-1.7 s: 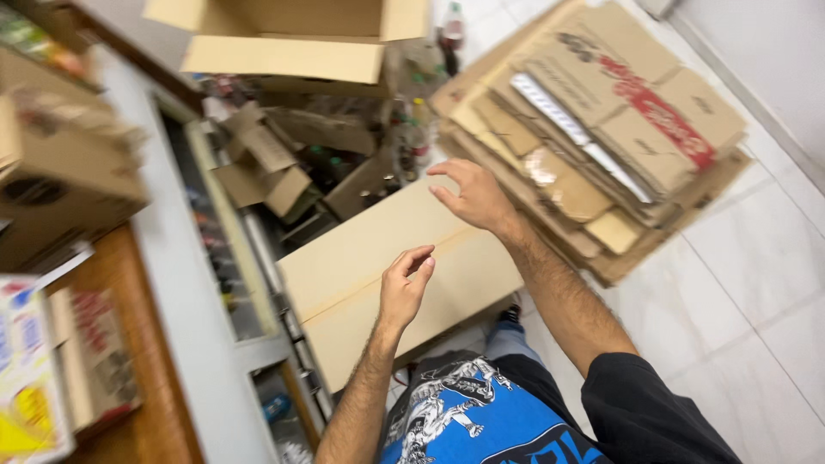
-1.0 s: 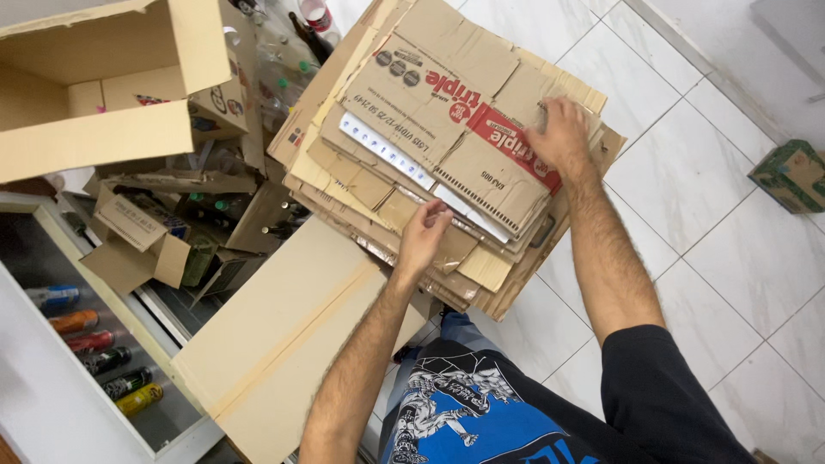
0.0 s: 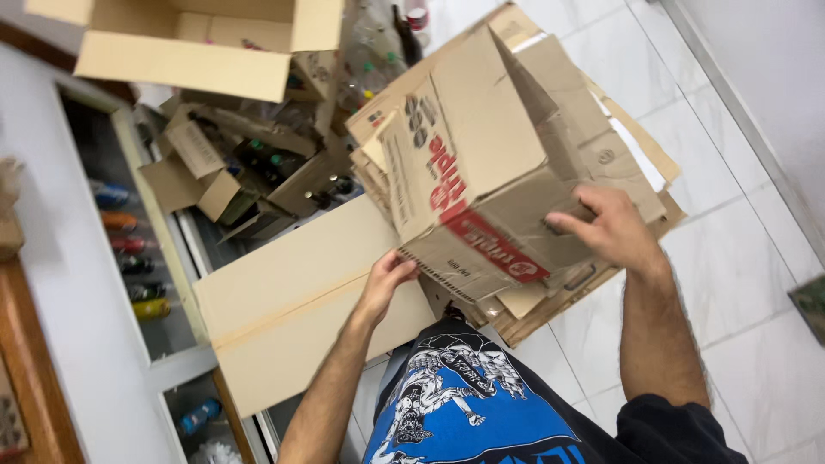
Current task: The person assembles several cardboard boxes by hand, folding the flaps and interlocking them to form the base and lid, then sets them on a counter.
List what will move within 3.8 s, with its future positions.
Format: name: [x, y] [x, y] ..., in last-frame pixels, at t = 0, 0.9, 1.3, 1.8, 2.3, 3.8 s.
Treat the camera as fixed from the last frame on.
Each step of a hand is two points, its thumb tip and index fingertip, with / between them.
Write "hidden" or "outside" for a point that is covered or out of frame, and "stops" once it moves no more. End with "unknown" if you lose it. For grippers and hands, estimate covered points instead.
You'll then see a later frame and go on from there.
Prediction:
brown Triple cardboard box with red stripe: [480, 174] [39, 420] [177, 368] [205, 354] [211, 352] [252, 359]
left hand: [415, 259]/[414, 255] [194, 352]/[180, 317] [271, 363]/[214, 327] [258, 390]/[231, 353] [299, 391]/[294, 372] [267, 343]/[255, 331]
right hand: [549, 214]/[576, 220] [214, 379]/[222, 378] [289, 378]/[293, 378] [327, 306]/[311, 284] [321, 308]/[298, 273] [307, 295]/[307, 293]

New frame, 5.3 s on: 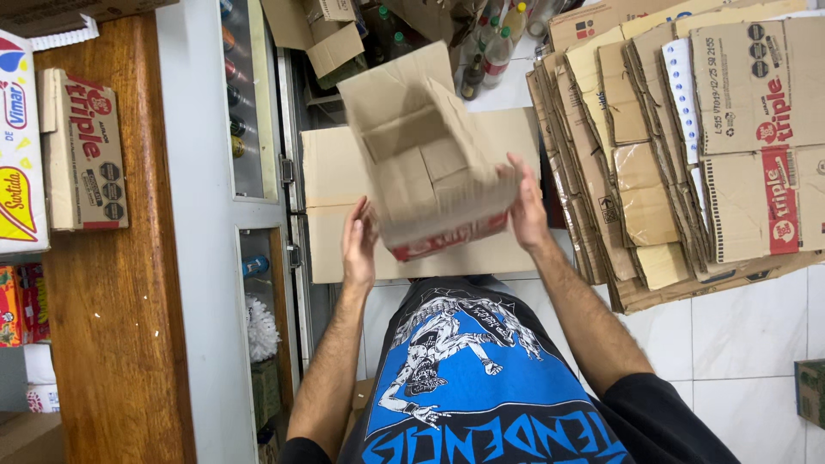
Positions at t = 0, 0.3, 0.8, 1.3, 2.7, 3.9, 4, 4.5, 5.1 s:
brown Triple cardboard box with red stripe: [425, 161] [439, 211] [438, 212] [444, 212] [444, 227] [365, 199] [339, 207] [201, 306] [90, 328]
left hand: [360, 221]/[370, 201] [404, 232]/[397, 218] [449, 294]/[439, 263] [434, 225]/[414, 212] [392, 212]/[386, 203] [333, 286]/[317, 275] [337, 294]/[313, 286] [217, 393]/[208, 381] [80, 415]/[94, 405]
right hand: [526, 182]/[512, 155] [473, 216]/[489, 191] [450, 237]/[476, 193] [496, 214]/[491, 205] [465, 201]/[468, 201] [395, 224]/[418, 178] [377, 236]/[394, 188] [244, 313]/[258, 250] [95, 322]/[122, 259]

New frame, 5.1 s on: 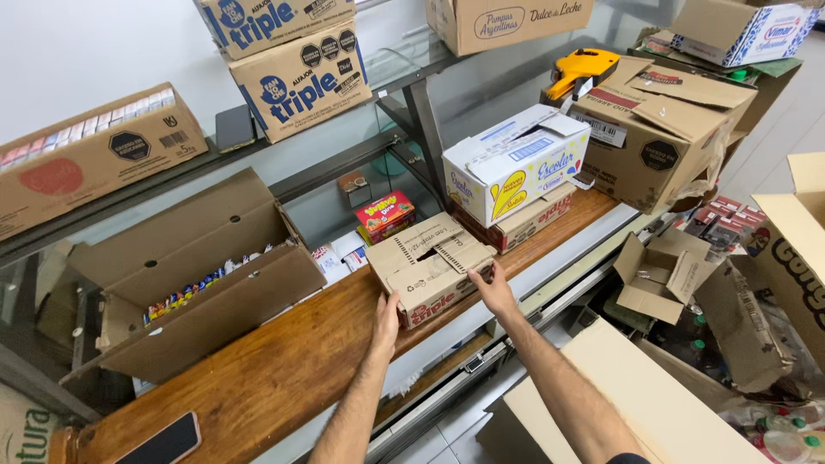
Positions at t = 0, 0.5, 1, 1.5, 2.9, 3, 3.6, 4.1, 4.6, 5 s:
brown Triple cardboard box with red stripe: outside outside outside outside outside outside [731, 454] outside outside outside
left hand: [400, 289]/[385, 291] [396, 293]/[376, 287] [599, 401]/[602, 379] outside outside outside [713, 438]/[668, 386] [629, 431]/[636, 394] [650, 458]/[661, 407] outside
right hand: [464, 268]/[490, 260] [472, 266]/[493, 258] [626, 377]/[638, 358] outside outside outside outside outside outside/[782, 457] outside/[785, 458]

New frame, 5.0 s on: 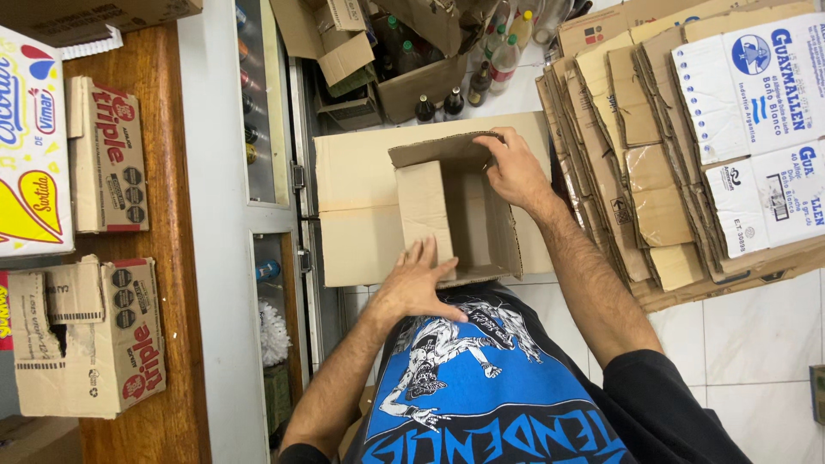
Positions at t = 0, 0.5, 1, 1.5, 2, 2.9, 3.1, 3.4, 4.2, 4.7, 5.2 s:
brown Triple cardboard box with red stripe: [454, 209] [453, 218] [449, 218] [450, 220] [446, 219] [453, 207] [454, 186] [448, 199] [447, 222] [450, 226] [449, 234]
left hand: [471, 318]/[454, 262] [448, 227]/[408, 193] [435, 225]/[404, 191] [417, 223]/[403, 204] [395, 224]/[385, 207] [422, 217]/[398, 201] [375, 224]/[386, 203] [411, 244]/[403, 225] [444, 228]/[423, 215] [448, 229]/[408, 199] [405, 220]/[394, 212]
right hand: [498, 170]/[478, 141] [471, 163]/[484, 151] [479, 176]/[494, 164] [484, 186]/[484, 169] [483, 185]/[482, 171] [484, 186]/[505, 164] [560, 185]/[534, 158] [507, 215]/[503, 198] [494, 221]/[496, 218] [467, 209]/[454, 161] [474, 214]/[463, 200]

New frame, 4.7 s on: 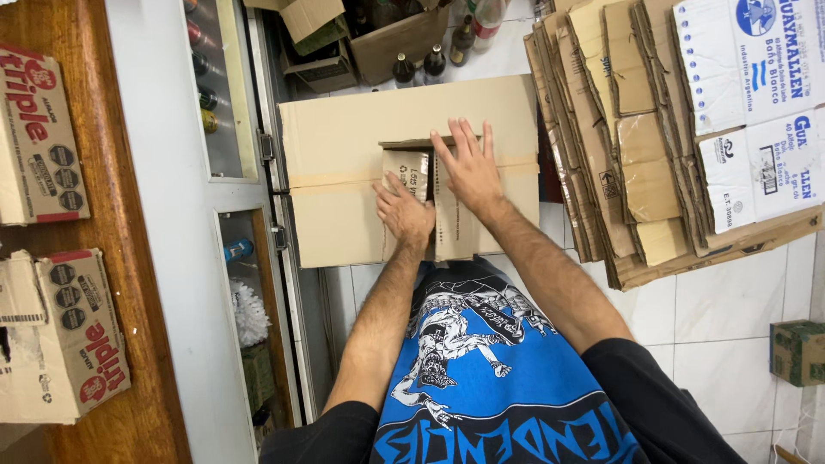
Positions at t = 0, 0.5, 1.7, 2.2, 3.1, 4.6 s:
brown Triple cardboard box with red stripe: [432, 200] [430, 208] [299, 233] [69, 400] outside hidden
left hand: [430, 203]/[386, 171] [383, 195]/[372, 186] [323, 299]/[299, 291] [123, 458]/[111, 443] outside [660, 200]/[655, 188]
right hand: [450, 182]/[435, 131] [457, 187]/[445, 173] [360, 245]/[378, 183] [170, 285]/[146, 217] outside [738, 156]/[767, 135]

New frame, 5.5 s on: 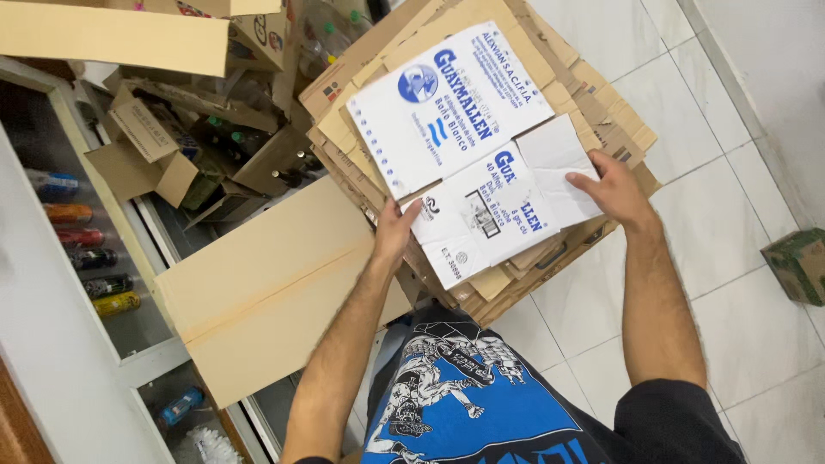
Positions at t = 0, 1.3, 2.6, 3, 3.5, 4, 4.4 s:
white Guaymallen cardboard box: [474, 155] [199, 367] [216, 349] [224, 341] [226, 330] [236, 334] [229, 339]
left hand: [422, 201]/[414, 195] [203, 354]/[196, 325] outside/[229, 391] [268, 442]/[240, 409] [240, 350]/[220, 338] [243, 328]/[188, 316] [197, 343]/[180, 332]
right hand: [567, 179]/[575, 175] [234, 423]/[241, 425] [249, 252]/[222, 244] [252, 251]/[228, 242] [251, 253]/[229, 246] [227, 263]/[240, 247] [235, 264]/[245, 260]

